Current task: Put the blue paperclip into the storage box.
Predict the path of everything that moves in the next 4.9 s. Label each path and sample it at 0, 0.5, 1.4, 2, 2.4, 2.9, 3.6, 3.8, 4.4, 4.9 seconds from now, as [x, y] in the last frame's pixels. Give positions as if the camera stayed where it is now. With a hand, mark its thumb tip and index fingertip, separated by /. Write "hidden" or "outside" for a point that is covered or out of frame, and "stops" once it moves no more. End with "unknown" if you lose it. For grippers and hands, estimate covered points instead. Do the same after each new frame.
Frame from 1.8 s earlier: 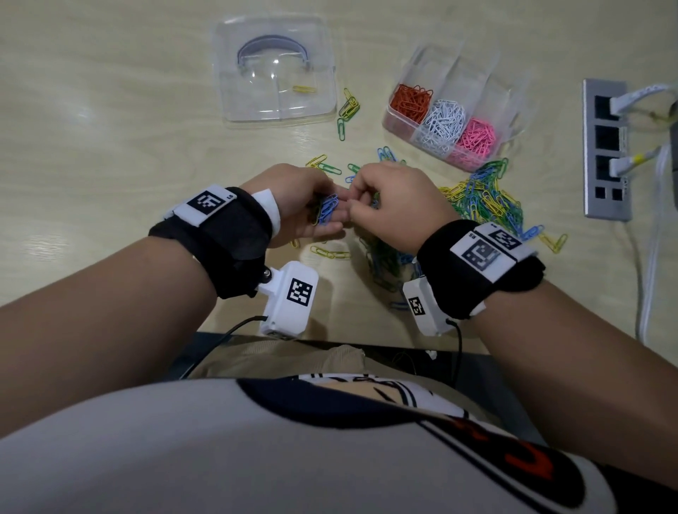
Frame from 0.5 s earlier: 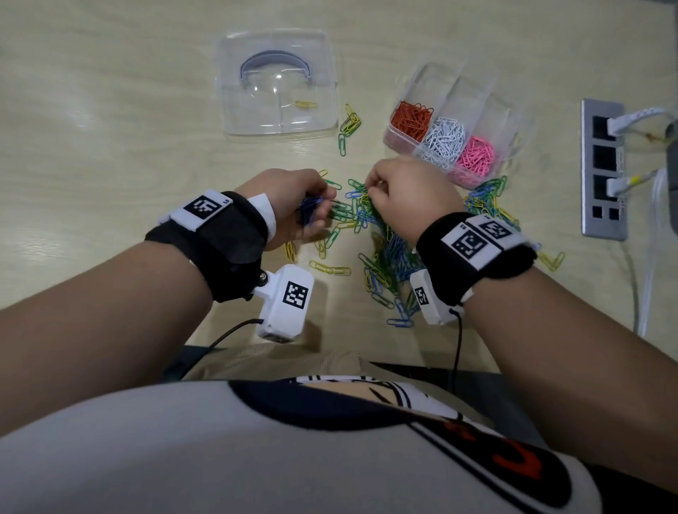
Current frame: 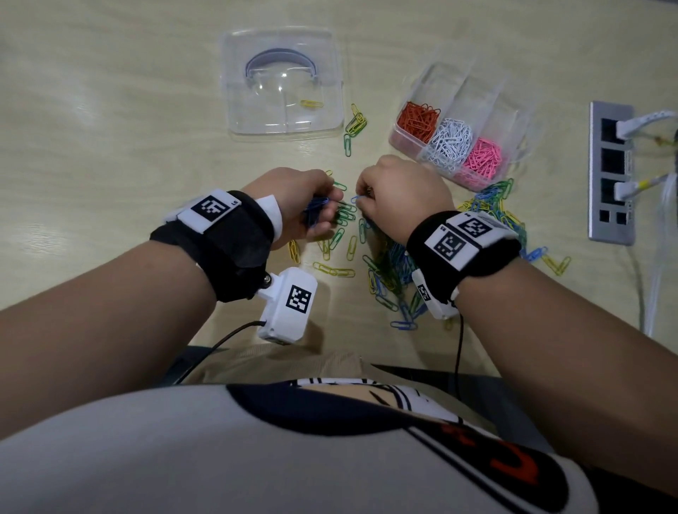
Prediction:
bunch of blue paperclips: [316, 210] [329, 210] [321, 226] [310, 230] [308, 219] [328, 220] [327, 216] [325, 221] [362, 213] [361, 221]
blue paperclip: [357, 199] [340, 199] hidden hidden hidden hidden hidden hidden hidden hidden
blue paperclip: hidden hidden [351, 223] [346, 219] [356, 204] hidden hidden hidden hidden hidden
left hand: [331, 186]/[340, 197] [343, 170]/[354, 196] [334, 195]/[345, 214] [317, 193]/[334, 214] [318, 184]/[333, 203] [347, 196]/[356, 205] [346, 194]/[353, 202] [344, 198]/[351, 206] [374, 172]/[388, 198] [378, 189]/[389, 208]
right hand: [357, 188]/[357, 185] [348, 192]/[347, 196] [373, 223]/[375, 217] [344, 220]/[355, 215] [370, 201]/[365, 204] [394, 164]/[393, 171] [394, 166]/[387, 174] [379, 171]/[380, 172] [395, 182]/[380, 181] [419, 205]/[420, 193]

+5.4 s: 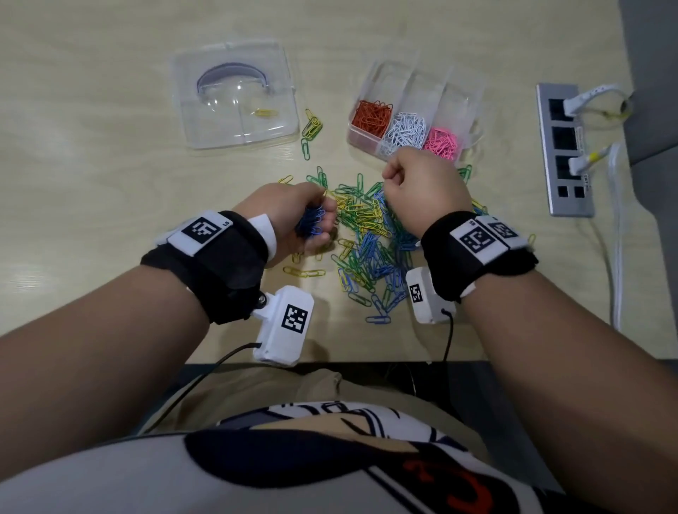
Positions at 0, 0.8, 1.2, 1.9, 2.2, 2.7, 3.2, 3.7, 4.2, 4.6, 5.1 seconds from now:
bunch of blue paperclips: [309, 221] [318, 210] [342, 213] [345, 232] [351, 234] [325, 236] [338, 247] [339, 241] [340, 242] [342, 238] [319, 237]
blue paperclip: hidden [374, 194] [353, 197] hidden hidden hidden hidden hidden hidden hidden hidden
left hand: [323, 188]/[336, 206] [332, 175]/[343, 195] [346, 167]/[363, 193] [363, 200]/[371, 213] [362, 199]/[373, 218] [322, 193]/[353, 221] [327, 190]/[363, 220] [328, 192]/[361, 223] [332, 190]/[366, 226] [335, 194]/[368, 223] [334, 216]/[343, 219]
right hand: [396, 179]/[384, 179] [384, 191]/[386, 193] [360, 187]/[358, 195] [409, 202]/[406, 204] [383, 215]/[381, 219] [386, 236]/[378, 233] [345, 230]/[336, 226] [351, 234]/[351, 233] [346, 233]/[345, 228] [362, 211]/[364, 213] [389, 240]/[385, 244]

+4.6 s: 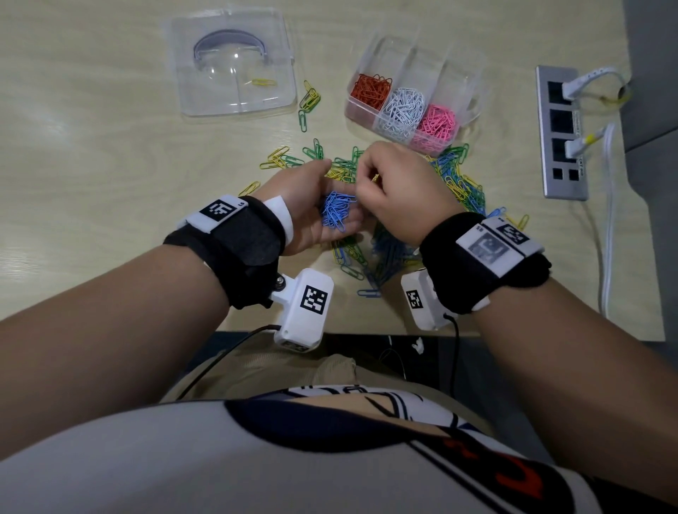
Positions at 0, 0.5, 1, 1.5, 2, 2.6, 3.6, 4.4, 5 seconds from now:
bunch of blue paperclips: [336, 209] [313, 207] [307, 214] [324, 219] [307, 218] [324, 222] [337, 224] [332, 228] [338, 231]
blue paperclip: hidden hidden [367, 213] [333, 209] hidden hidden hidden hidden hidden
blue paperclip: hidden hidden hidden hidden hidden hidden hidden [376, 242] [369, 208]
left hand: [331, 164]/[362, 194] [329, 186]/[337, 189] [323, 193]/[333, 196] [335, 184]/[346, 198] [317, 185]/[332, 199] [327, 182]/[348, 202] [345, 187]/[361, 206] [341, 194]/[356, 212] [346, 193]/[361, 214]
right hand: [357, 180]/[358, 183] [383, 214]/[379, 218] [372, 209]/[364, 207] [343, 207]/[342, 204] [360, 217]/[367, 215] [386, 195]/[380, 194] [372, 207]/[378, 211] [378, 238]/[377, 231] [378, 211]/[368, 213]

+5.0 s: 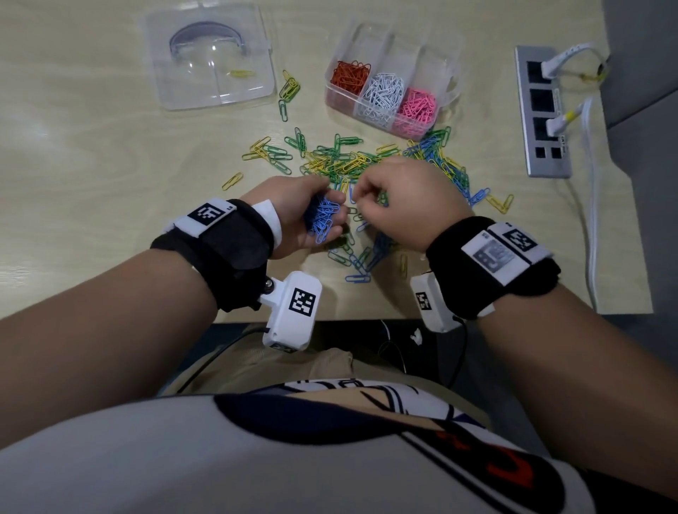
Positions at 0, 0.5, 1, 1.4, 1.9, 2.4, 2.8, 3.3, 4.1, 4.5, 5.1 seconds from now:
bunch of blue paperclips: [322, 217] [318, 213] [300, 211] [305, 212] [294, 215] [302, 210] [296, 214] [283, 209] [290, 214] [279, 220] [286, 225]
left hand: [328, 179]/[343, 198] [320, 165]/[340, 193] [308, 175]/[322, 192] [310, 176]/[326, 196] [298, 180]/[315, 196] [305, 169]/[319, 189] [304, 178]/[317, 194] [292, 176]/[303, 189] [297, 178]/[311, 194] [287, 184]/[298, 198] [292, 191]/[306, 206]
right hand: [361, 195]/[351, 197] [336, 207]/[343, 208] [357, 180]/[365, 191] [337, 192]/[347, 198] [339, 181]/[341, 178] [315, 183]/[317, 184] [339, 172]/[331, 176] [345, 174]/[344, 174] [321, 198]/[327, 202] [335, 225]/[334, 225] [348, 197]/[341, 198]

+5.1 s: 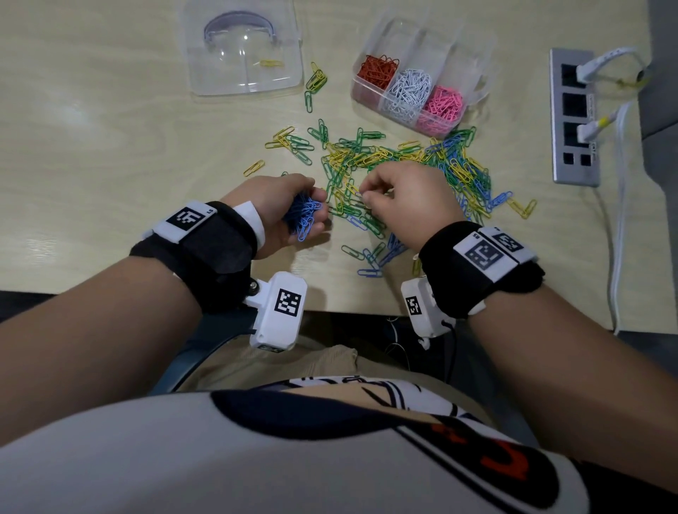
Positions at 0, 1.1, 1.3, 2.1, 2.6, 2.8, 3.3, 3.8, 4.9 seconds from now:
bunch of blue paperclips: [303, 214] [302, 202] [303, 205] [300, 207] [302, 195] [294, 191] [307, 196] [309, 191] [309, 182]
blue paperclip: hidden hidden [359, 184] [362, 174] [336, 179] [352, 177] [350, 166] [350, 162] [351, 171]
left hand: [312, 181]/[325, 196] [314, 168]/[322, 183] [322, 174]/[323, 188] [331, 180]/[322, 184] [327, 167]/[319, 171] [319, 163]/[312, 167] [339, 172]/[337, 178] [342, 161]/[347, 162] [339, 155]/[331, 155]
right hand: [367, 191]/[360, 191] [371, 195]/[369, 196] [369, 185]/[361, 182] [367, 161]/[360, 158] [344, 180]/[352, 158] [360, 175]/[354, 154] [361, 160]/[353, 151] [365, 156]/[366, 144] [363, 171]/[351, 165]

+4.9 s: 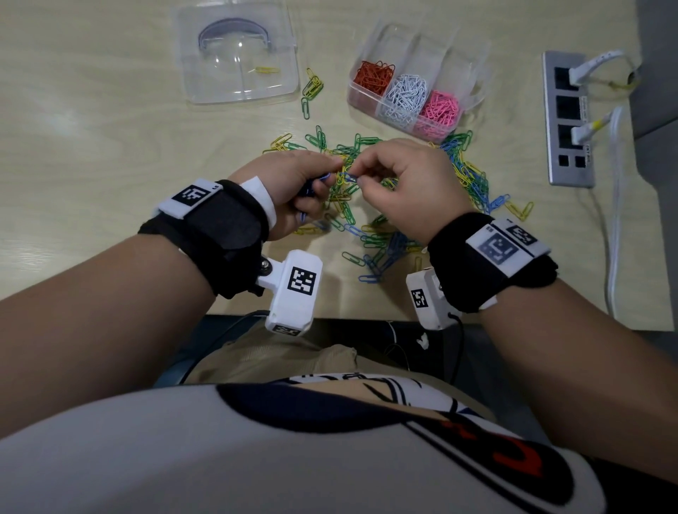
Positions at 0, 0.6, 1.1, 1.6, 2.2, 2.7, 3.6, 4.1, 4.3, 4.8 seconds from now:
bunch of blue paperclips: [309, 190] [308, 196] [299, 190] [297, 196] [302, 193] [297, 190] [297, 199] [296, 193] [292, 189] [297, 192]
blue paperclip: [351, 178] [343, 180] [359, 169] [340, 176] [338, 179] [349, 178] [351, 169] [344, 168] [340, 166] [348, 152]
yellow paperclip: hidden hidden hidden hidden hidden hidden [354, 181] [342, 164] [339, 159] [358, 148]
left hand: [339, 163]/[331, 163] [336, 172]/[330, 172] [326, 171]/[325, 171] [330, 174]/[327, 179] [333, 174]/[328, 175] [324, 168]/[320, 173] [339, 182]/[335, 182] [335, 168]/[334, 173] [334, 151]/[332, 166] [341, 163]/[339, 165]
right hand: [363, 178]/[351, 172] [361, 182]/[348, 179] [374, 171]/[357, 165] [354, 175]/[345, 172] [355, 170]/[344, 172] [362, 174]/[351, 170] [363, 163]/[356, 158] [352, 168]/[345, 162] [348, 167]/[340, 161] [370, 145]/[361, 136]

